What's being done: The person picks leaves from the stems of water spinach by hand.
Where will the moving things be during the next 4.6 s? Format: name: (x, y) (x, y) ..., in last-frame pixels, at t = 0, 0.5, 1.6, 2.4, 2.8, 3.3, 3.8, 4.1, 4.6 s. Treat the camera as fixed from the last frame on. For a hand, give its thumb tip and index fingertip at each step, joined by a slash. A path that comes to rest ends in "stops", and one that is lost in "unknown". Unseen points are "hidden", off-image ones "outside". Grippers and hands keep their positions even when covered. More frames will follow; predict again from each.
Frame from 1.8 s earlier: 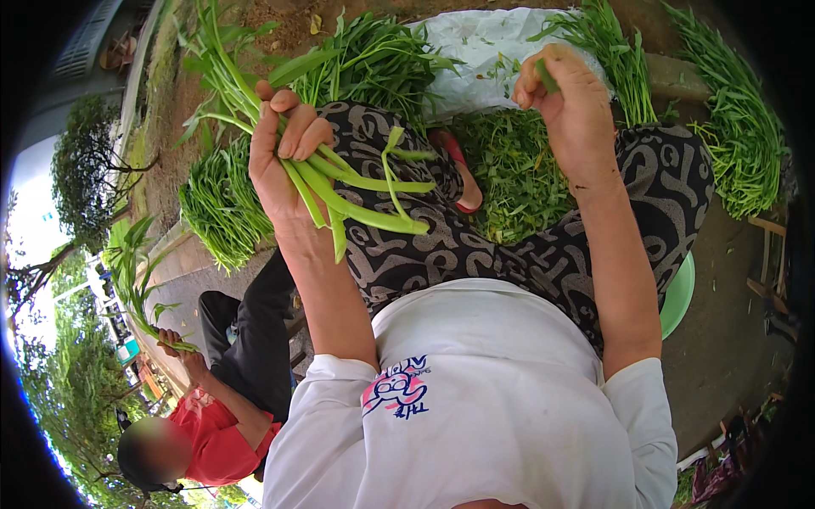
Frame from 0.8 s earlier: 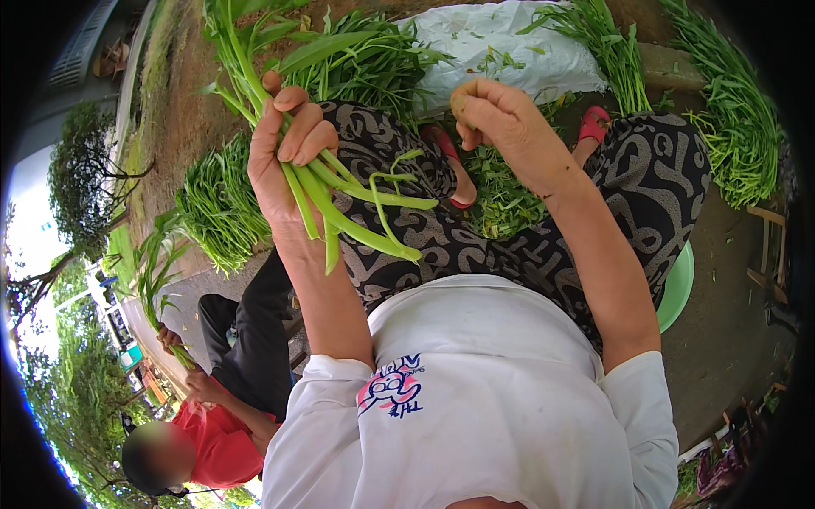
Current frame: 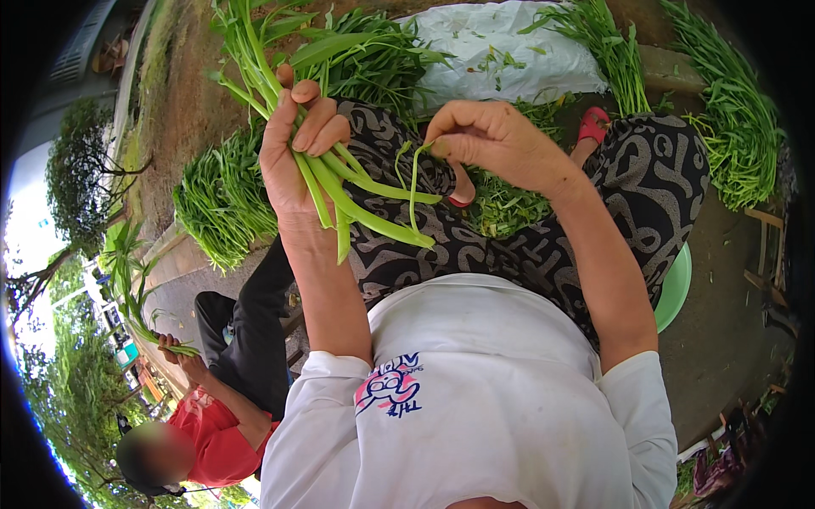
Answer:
bunch of water spinach: (285, 117) (287, 116) (280, 118) (265, 121) (293, 110) (282, 114) (269, 111) (254, 120) (266, 119)
left hand: (281, 98)/(292, 70) (281, 98)/(291, 73) (278, 98)/(275, 70) (265, 104)/(260, 77) (299, 94)/(291, 65) (290, 96)/(282, 64) (275, 95)/(267, 68) (254, 105)/(248, 79) (267, 101)/(261, 73)
right hand: (436, 150)/(434, 150) (477, 78)/(472, 96) (451, 165)/(452, 163) (479, 109)/(458, 105) (444, 164)/(425, 161) (452, 159)/(453, 160) (464, 124)/(457, 134) (452, 165)/(449, 163) (465, 142)/(463, 146)

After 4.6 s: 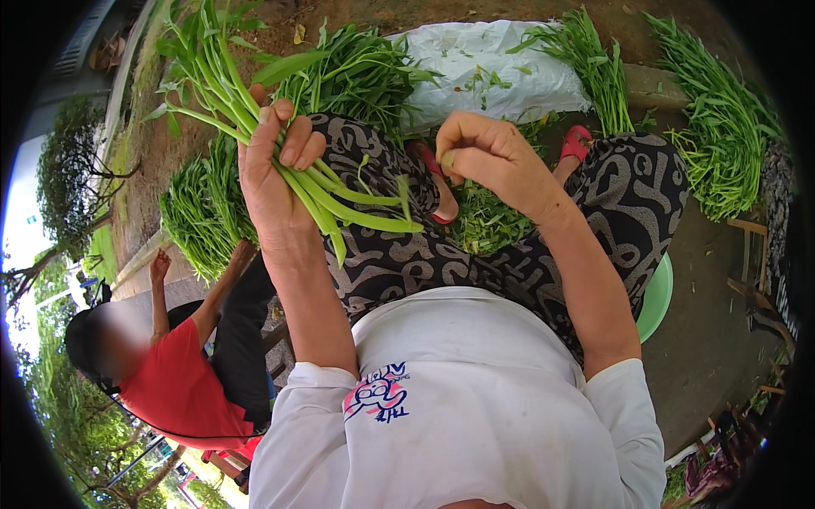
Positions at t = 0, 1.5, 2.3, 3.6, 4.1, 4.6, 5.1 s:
right hand: (451, 163)/(449, 166) (447, 170)/(440, 169) (451, 138)/(450, 127) (439, 170)/(432, 160) (426, 213)/(422, 203) (434, 187)/(437, 187) (457, 146)/(457, 135)

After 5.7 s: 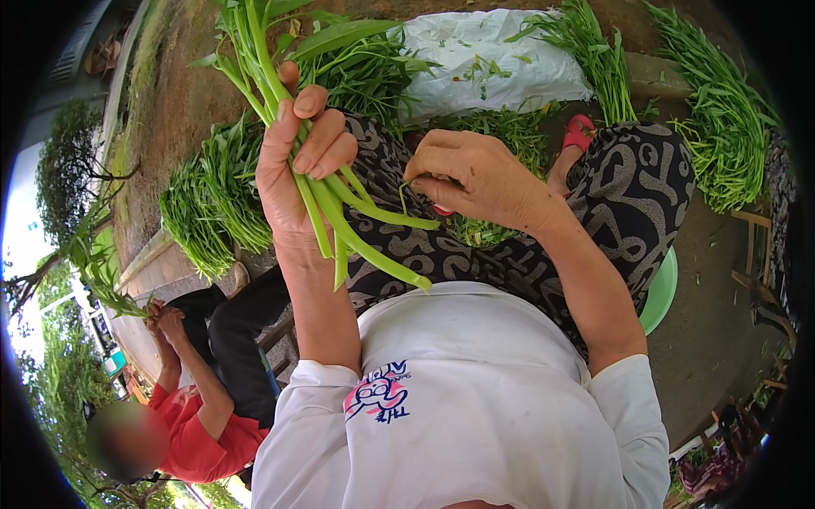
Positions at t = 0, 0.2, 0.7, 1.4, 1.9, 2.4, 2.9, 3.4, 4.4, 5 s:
bunch of water spinach: (288, 121) (290, 124) (292, 122) (289, 123) (292, 123) (286, 125) (288, 127) (270, 130) (297, 142) hidden
left hand: (281, 109)/(288, 67) (284, 108)/(293, 65) (286, 104)/(296, 62) (279, 109)/(287, 68) (282, 107)/(294, 65) (279, 109)/(289, 66) (278, 108)/(290, 66) (257, 113)/(266, 72) (311, 147)/(310, 140) (302, 149)/(284, 132)
right hand: (425, 183)/(418, 175) (426, 182)/(420, 174) (440, 174)/(434, 169) (446, 137)/(449, 127) (420, 182)/(402, 187) (423, 189)/(415, 179) (424, 198)/(403, 199) (425, 189)/(417, 188) (453, 126)/(448, 121) (471, 122)/(467, 116)

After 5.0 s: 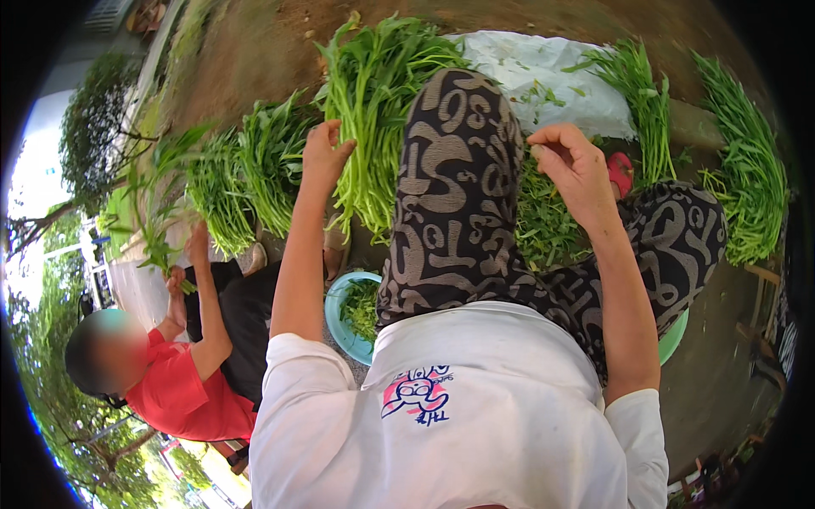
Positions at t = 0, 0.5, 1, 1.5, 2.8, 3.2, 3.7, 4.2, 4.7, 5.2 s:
left hand: (355, 144)/(338, 124) (441, 104)/(427, 74) (437, 160)/(418, 119) (476, 221)/(474, 203) (521, 259)/(526, 255) (514, 263)/(508, 262) (533, 263)/(530, 265) (536, 270)/(531, 269) (539, 269)/(533, 269) (527, 254)/(539, 248)
right hand: (539, 151)/(536, 145) (535, 173)/(530, 166) (525, 184)/(523, 183) (517, 184)/(518, 182) (554, 105)/(554, 104) (617, 146)/(599, 143) (627, 191)/(611, 188) (637, 173)/(627, 169) (635, 126)/(616, 115) (641, 172)/(623, 168)

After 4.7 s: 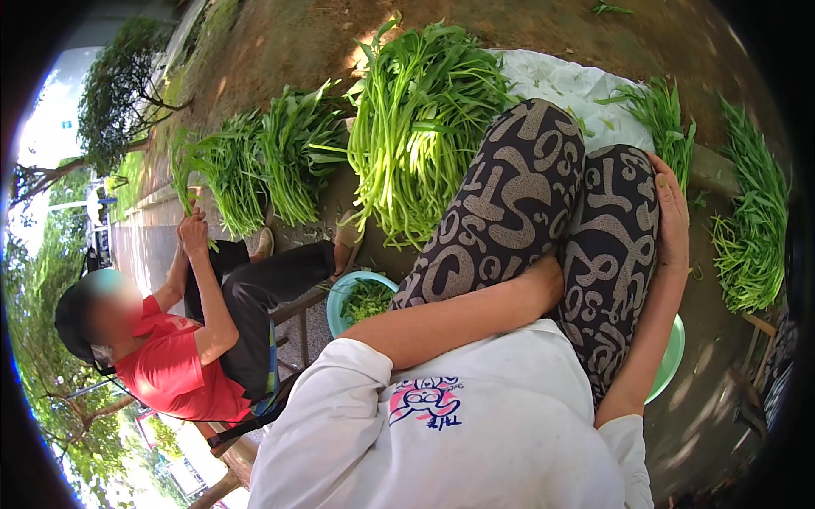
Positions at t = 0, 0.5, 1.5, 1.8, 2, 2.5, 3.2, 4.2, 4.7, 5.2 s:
bunch of water spinach: (669, 134) (669, 134) (669, 134) (669, 134) (669, 134) (669, 134) (669, 134) (682, 172) (681, 171) (700, 177)
left hand: (551, 293)/(544, 291) (549, 279)/(560, 275) (549, 186)/(537, 120) (540, 176)/(530, 113) (536, 177)/(529, 115) (513, 167)/(491, 112) (514, 171)/(489, 115) (509, 167)/(481, 114) (507, 164)/(479, 113) (505, 174)/(485, 122)
right hand: (665, 172)/(648, 158) (659, 214)/(641, 206) (632, 226)/(626, 221) (649, 233)/(646, 229) (659, 222)/(657, 220) (665, 201)/(675, 200) (673, 201)/(684, 197) (659, 202)/(687, 196) (666, 200)/(670, 197) (689, 195)/(692, 203)

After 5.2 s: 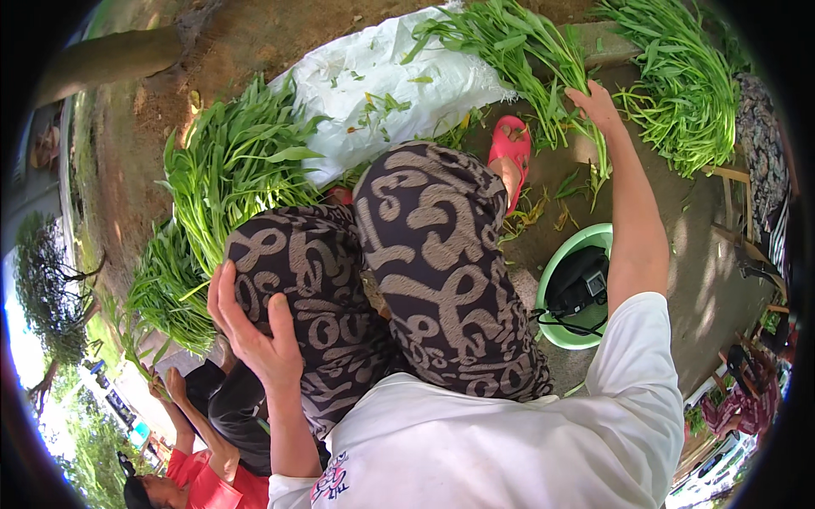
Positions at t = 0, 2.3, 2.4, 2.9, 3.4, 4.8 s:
bunch of water spinach: (563, 74) (527, 93) (552, 73) (537, 11) (180, 295) (219, 238)
right hand: (569, 89)/(578, 94) (544, 95)/(545, 96) (564, 76)/(566, 77) outside (173, 268)/(194, 215) (396, 201)/(388, 165)

